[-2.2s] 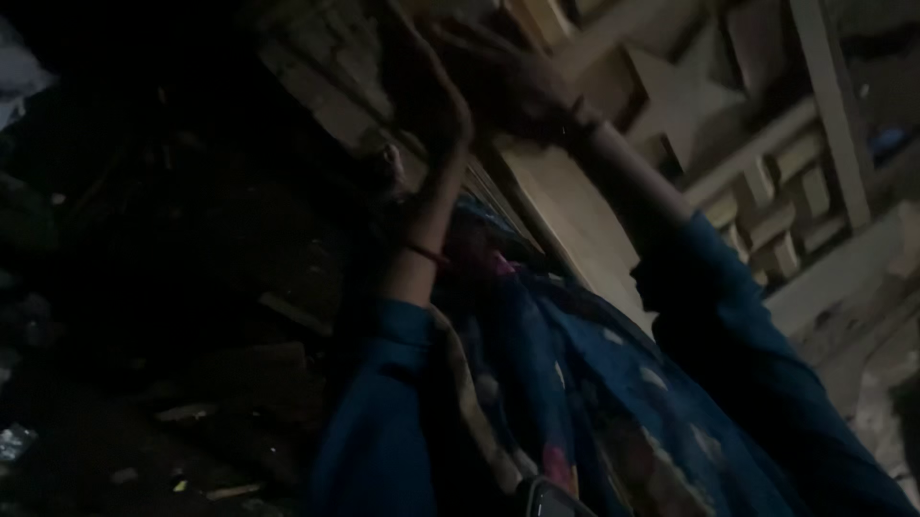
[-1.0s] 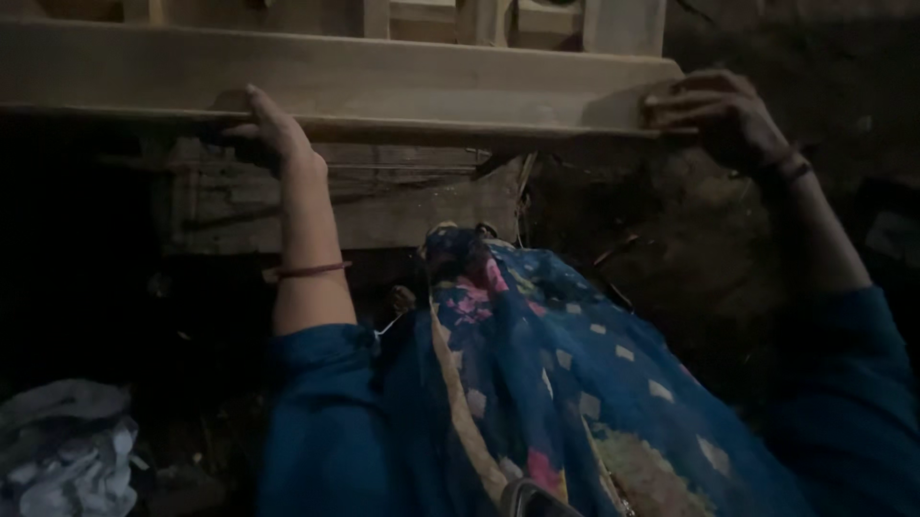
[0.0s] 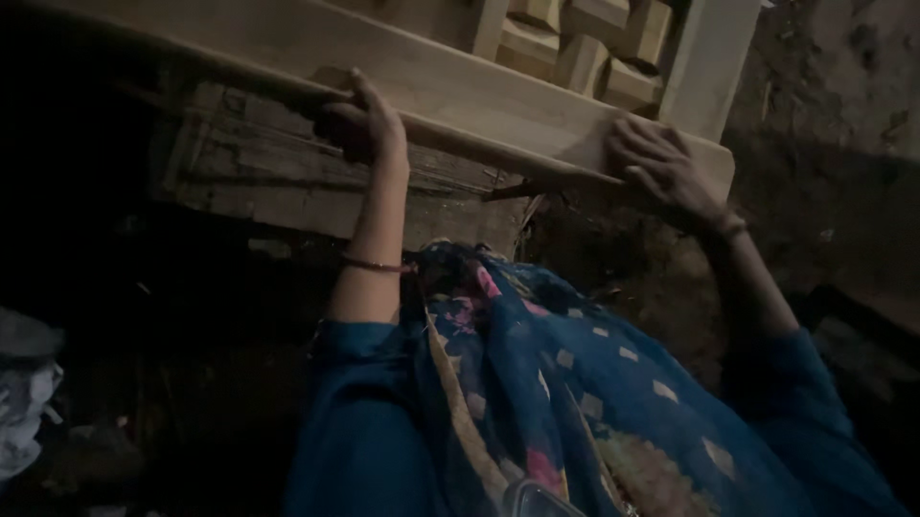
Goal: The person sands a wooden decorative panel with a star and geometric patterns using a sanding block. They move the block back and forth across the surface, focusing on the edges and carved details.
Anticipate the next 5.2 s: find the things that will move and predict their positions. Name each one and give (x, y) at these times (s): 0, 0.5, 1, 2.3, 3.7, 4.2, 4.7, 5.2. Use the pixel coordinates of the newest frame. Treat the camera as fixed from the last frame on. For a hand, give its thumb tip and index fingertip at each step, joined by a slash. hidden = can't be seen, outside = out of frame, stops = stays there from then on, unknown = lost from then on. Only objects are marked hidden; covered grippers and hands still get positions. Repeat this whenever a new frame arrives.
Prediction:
small folded piece of sandpaper: (615, 144) (627, 159) (701, 43) (715, 80) (555, 141) (250, 56) hidden hidden
left hand: (359, 69)/(314, 99) (357, 85)/(305, 122) (355, 91)/(315, 128) (369, 84)/(335, 124) (387, 64)/(312, 81) outside outside unknown
right hand: (631, 166)/(607, 139) (634, 193)/(617, 153) (693, 84)/(696, 40) (703, 113)/(711, 78) (596, 116)/(594, 99) (278, 76)/(262, 53) outside outside

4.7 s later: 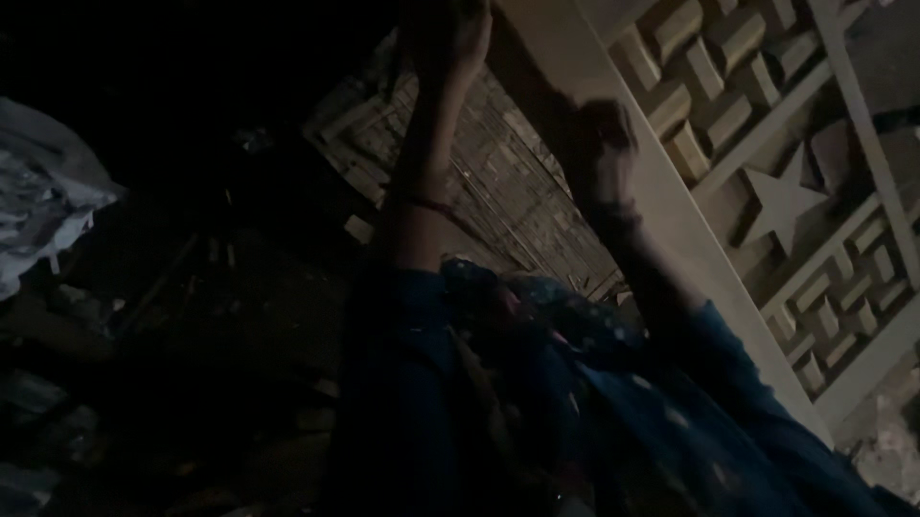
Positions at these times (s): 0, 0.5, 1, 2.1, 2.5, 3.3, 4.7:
right hand: (569, 121)/(575, 115) (513, 33)/(506, 3) (614, 172)/(621, 133) (747, 492)/(767, 486) (674, 398)/(693, 365) (672, 373)/(683, 346) (513, 87)/(491, 41)

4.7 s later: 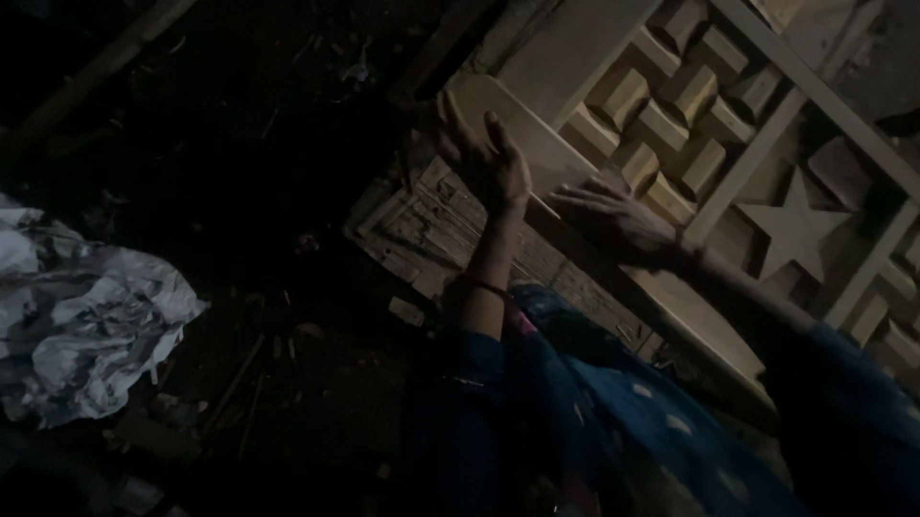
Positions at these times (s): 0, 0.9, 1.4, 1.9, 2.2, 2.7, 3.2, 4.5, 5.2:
small folded piece of sandpaper: hidden (564, 125) (556, 144) (546, 193) (595, 75) hidden hidden (759, 233) (773, 262)
left hand: (493, 111)/(444, 90) (481, 116)/(447, 88) (488, 126)/(458, 98) (491, 113)/(448, 89) (473, 103)/(437, 83) (472, 127)/(456, 113) (462, 132)/(453, 117) (461, 121)/(456, 111) (447, 112)/(413, 91)
right hand: (579, 235)/(555, 201) (559, 167)/(551, 128) (554, 164)/(547, 140) (554, 233)/(538, 192) (610, 126)/(601, 83) (592, 128)/(586, 78) outside (739, 231)/(757, 215) outside

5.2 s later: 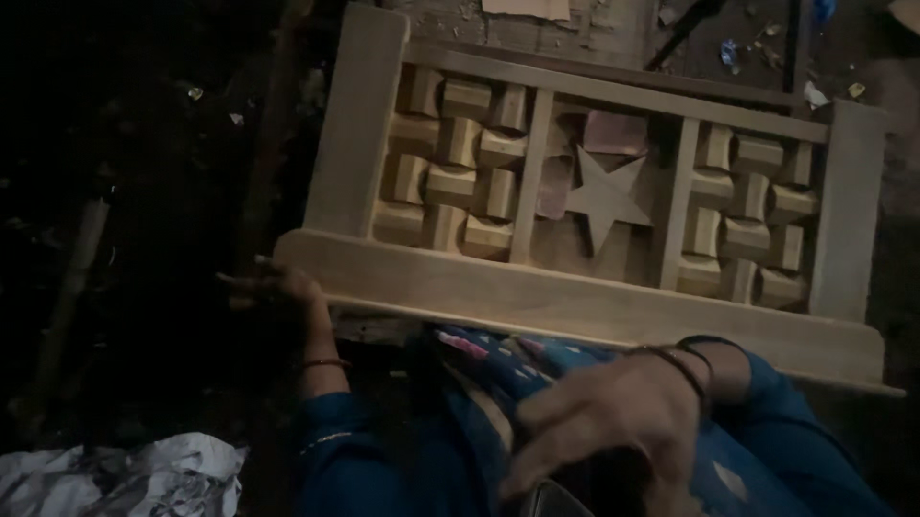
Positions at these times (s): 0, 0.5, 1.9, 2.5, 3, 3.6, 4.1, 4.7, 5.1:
small folded piece of sandpaper: (552, 187) (552, 187) (561, 195) (540, 202) (549, 191) (555, 197) (568, 220) (596, 229) (590, 221)
left hand: (270, 255)/(248, 256) (332, 252)/(310, 258) (315, 270)/(278, 288) (304, 273)/(270, 299) (309, 275)/(273, 301) (306, 271)/(271, 296) (303, 270)/(273, 287) (298, 273)/(261, 295) (299, 271)/(258, 298)
right hand: outside/(518, 483) outside/(680, 514) (564, 231)/(557, 187) (556, 220)/(541, 188) (557, 224)/(543, 189) (570, 245)/(552, 214) (575, 251)/(569, 213) (593, 263)/(586, 225) (580, 261)/(584, 215)

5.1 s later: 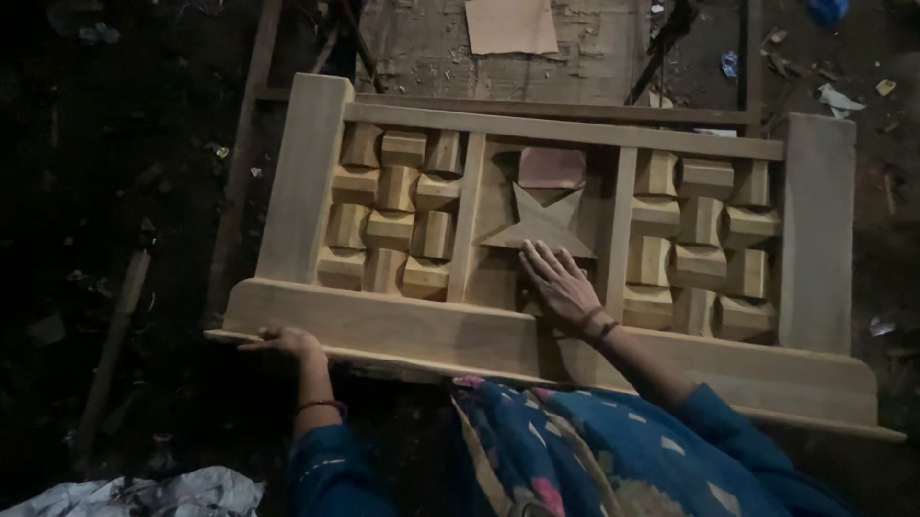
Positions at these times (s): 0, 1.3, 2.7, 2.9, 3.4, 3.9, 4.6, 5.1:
left hand: (267, 320)/(227, 348) (258, 325)/(224, 348) (269, 317)/(240, 336) (271, 317)/(238, 341) (283, 324)/(252, 347) (289, 330)/(262, 352) (295, 336)/(269, 356) (297, 330)/(267, 352)
right hand: (524, 298)/(525, 252) (528, 289)/(538, 241) (526, 250)/(544, 204) (533, 278)/(541, 230) (533, 270)/(546, 226) (533, 271)/(547, 226) (525, 237)/(539, 192) (565, 239)/(580, 195)

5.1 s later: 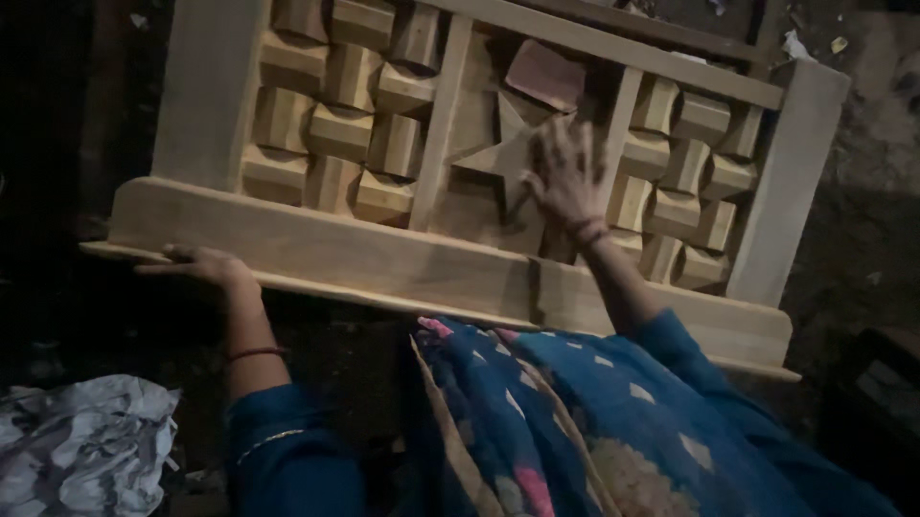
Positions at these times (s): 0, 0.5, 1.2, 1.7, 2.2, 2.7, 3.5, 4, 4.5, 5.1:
left hand: (175, 244)/(131, 270) (171, 247)/(137, 267) (185, 239)/(141, 262) (201, 249)/(153, 274) (222, 252)/(215, 253) (217, 250)/(163, 275) (200, 253)/(172, 273) (205, 251)/(174, 273) (207, 253)/(177, 271) (191, 252)/(156, 275)
right hand: (523, 178)/(546, 129) (525, 167)/(557, 123) (501, 226)/(522, 174) (514, 228)/(526, 172) (498, 230)/(508, 176) (483, 184)/(503, 131) (519, 241)/(520, 194) (539, 225)/(564, 174) (545, 231)/(577, 178) (536, 173)/(555, 122)

